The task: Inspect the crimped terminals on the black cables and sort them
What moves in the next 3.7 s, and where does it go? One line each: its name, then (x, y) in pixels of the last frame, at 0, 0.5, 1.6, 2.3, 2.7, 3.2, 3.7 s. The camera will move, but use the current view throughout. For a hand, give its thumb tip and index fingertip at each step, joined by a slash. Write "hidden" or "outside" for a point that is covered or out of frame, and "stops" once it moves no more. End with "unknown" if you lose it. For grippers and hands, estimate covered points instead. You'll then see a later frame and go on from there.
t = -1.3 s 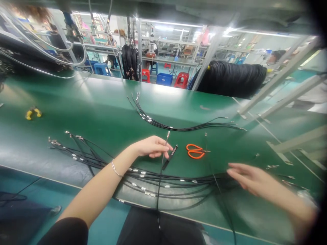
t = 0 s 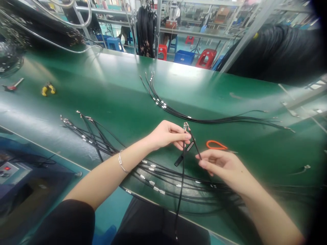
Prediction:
black cable with metal terminals: (181, 191) (181, 191) (191, 196) stops
left hand: (194, 138)/(190, 139) (195, 139)/(192, 140) (212, 173)/(206, 175) (213, 176)/(210, 174) stops
right hand: (197, 163)/(196, 158) (193, 163)/(188, 163) (207, 148)/(213, 166) (207, 148)/(210, 165) (200, 149)/(205, 166) (197, 150)/(202, 167) (199, 150)/(202, 166)

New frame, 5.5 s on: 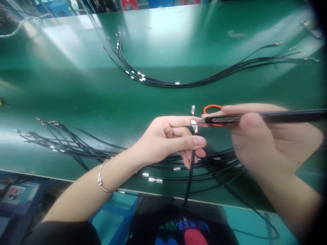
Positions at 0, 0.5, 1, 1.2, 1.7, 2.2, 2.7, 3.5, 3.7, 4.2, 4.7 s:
black cable with metal terminals: (190, 182) (189, 181) (189, 181) (189, 181) (187, 181) (188, 182) (168, 180) (169, 184) (168, 184) stops
black craft knife: hidden (264, 121) (265, 117) (268, 121) (266, 113) (263, 109) (265, 113) (279, 112) (273, 126) (262, 135) (261, 140)
left hand: (208, 143)/(213, 125) (209, 143)/(211, 124) (209, 144)/(211, 124) (210, 144)/(210, 124) (212, 149)/(207, 126) (211, 146)/(211, 128) (196, 125)/(191, 123) (207, 135)/(201, 109) (207, 138)/(201, 117) (208, 140)/(200, 119) (210, 141)/(200, 120)

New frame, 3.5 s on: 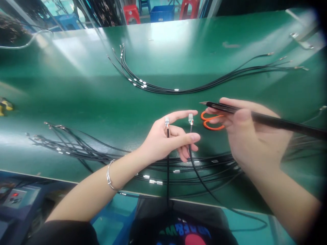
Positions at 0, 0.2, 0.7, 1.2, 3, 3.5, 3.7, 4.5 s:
black craft knife: (258, 118) (254, 129) (248, 138) (247, 142) (255, 131) (255, 131) (254, 133) hidden
left hand: (202, 138)/(198, 114) (202, 140)/(198, 122) (203, 142)/(197, 124) (205, 143)/(197, 124) (207, 150)/(199, 121) (205, 150)/(198, 124) (206, 150)/(196, 124) (204, 144)/(195, 116)
right hand: (235, 110)/(224, 100) (214, 123)/(216, 112) (210, 131)/(204, 123) (211, 135)/(205, 127) (219, 129)/(213, 119) (225, 128)/(219, 119) (222, 129)/(217, 120) unknown

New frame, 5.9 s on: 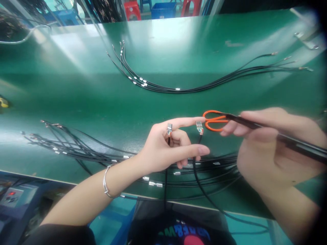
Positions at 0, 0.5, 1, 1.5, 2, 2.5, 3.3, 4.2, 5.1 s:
black cable with metal terminals: (166, 185) (165, 184) (166, 185) (196, 175) (176, 139) (180, 140) stops
black craft knife: hidden (279, 135) (274, 138) (228, 130) (198, 117) (190, 124) (192, 127) (190, 126) (188, 126)
left hand: (210, 155)/(207, 120) (212, 154)/(207, 116) (201, 142)/(195, 115) (186, 148)/(182, 151) (194, 159)/(192, 145) (205, 168)/(192, 147) (205, 167)/(192, 147) stops

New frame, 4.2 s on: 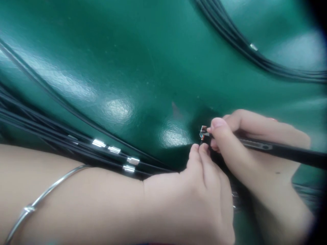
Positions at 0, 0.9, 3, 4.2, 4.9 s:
left hand: (233, 212)/(220, 168) (232, 210)/(222, 168) (225, 190)/(224, 164) (221, 192)/(223, 163) (224, 194)/(224, 165)
right hand: (212, 122)/(212, 140) (206, 128)/(224, 148) (215, 126)/(219, 143) (209, 130)/(221, 147) (210, 127)/(219, 147)

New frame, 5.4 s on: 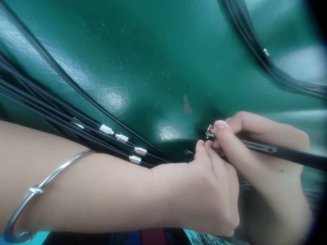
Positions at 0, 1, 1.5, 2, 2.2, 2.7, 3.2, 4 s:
black cable with metal terminals: (207, 138) (258, 207) (167, 164) hidden hidden hidden hidden hidden
black cable with metal terminals: hidden hidden hidden hidden (274, 57) hidden (167, 159) (186, 197)
left hand: (230, 195)/(225, 162) (273, 240)/(251, 208) unknown
right hand: (212, 127)/(224, 145) (312, 162)/(240, 131) unknown

